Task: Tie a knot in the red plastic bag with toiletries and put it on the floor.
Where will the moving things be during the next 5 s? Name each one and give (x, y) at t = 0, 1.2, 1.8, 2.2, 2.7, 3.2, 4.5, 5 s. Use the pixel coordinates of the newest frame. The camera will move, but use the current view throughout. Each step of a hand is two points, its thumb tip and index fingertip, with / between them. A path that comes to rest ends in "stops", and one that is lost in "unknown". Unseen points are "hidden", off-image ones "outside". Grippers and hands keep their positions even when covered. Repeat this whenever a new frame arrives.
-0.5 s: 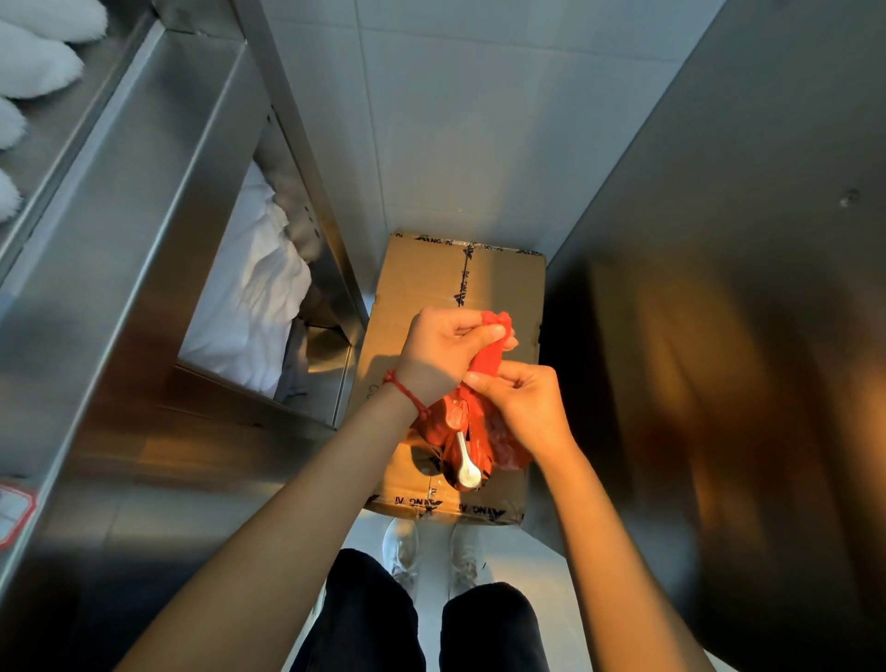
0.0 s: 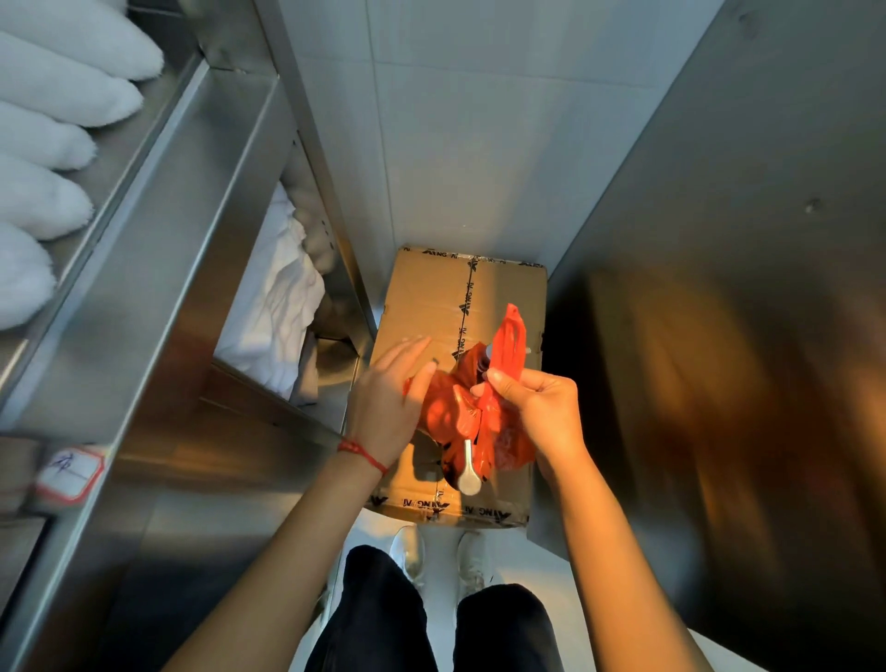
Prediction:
red plastic bag with toiletries: (476, 418) outside outside outside outside hidden hidden hidden
left hand: (428, 362)/(426, 338) outside outside outside unknown
right hand: (486, 371)/(478, 384) outside outside outside unknown

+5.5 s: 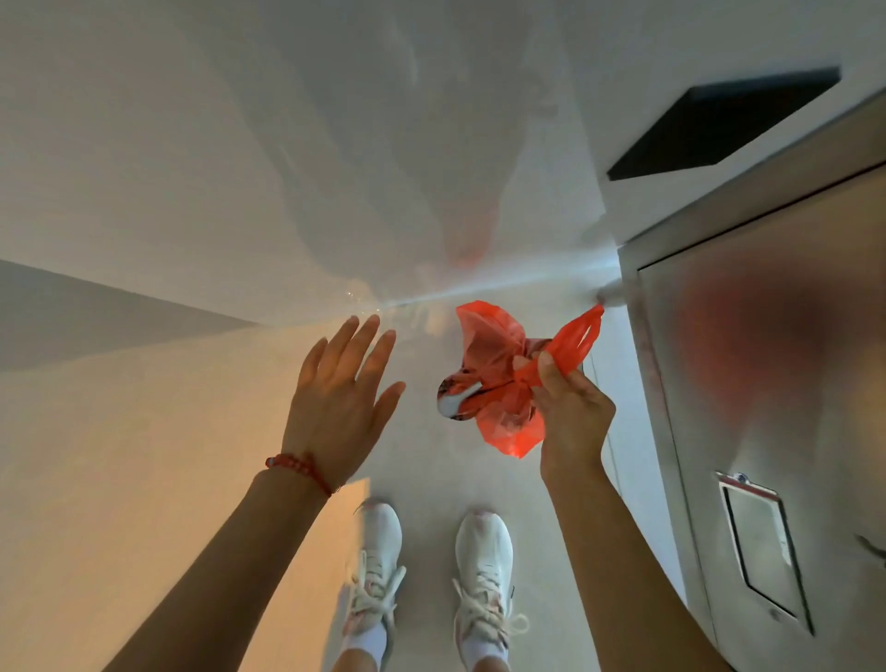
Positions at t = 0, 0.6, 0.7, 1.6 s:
red plastic bag with toiletries: (503, 378) (500, 362) (502, 363) (528, 369)
left hand: (403, 377)/(385, 342) (412, 373)/(400, 342) (415, 375)/(403, 343) (453, 405)/(439, 367)
right hand: (536, 357)/(533, 362) (530, 339)/(533, 332) (534, 342)/(540, 333) (568, 379)/(594, 361)

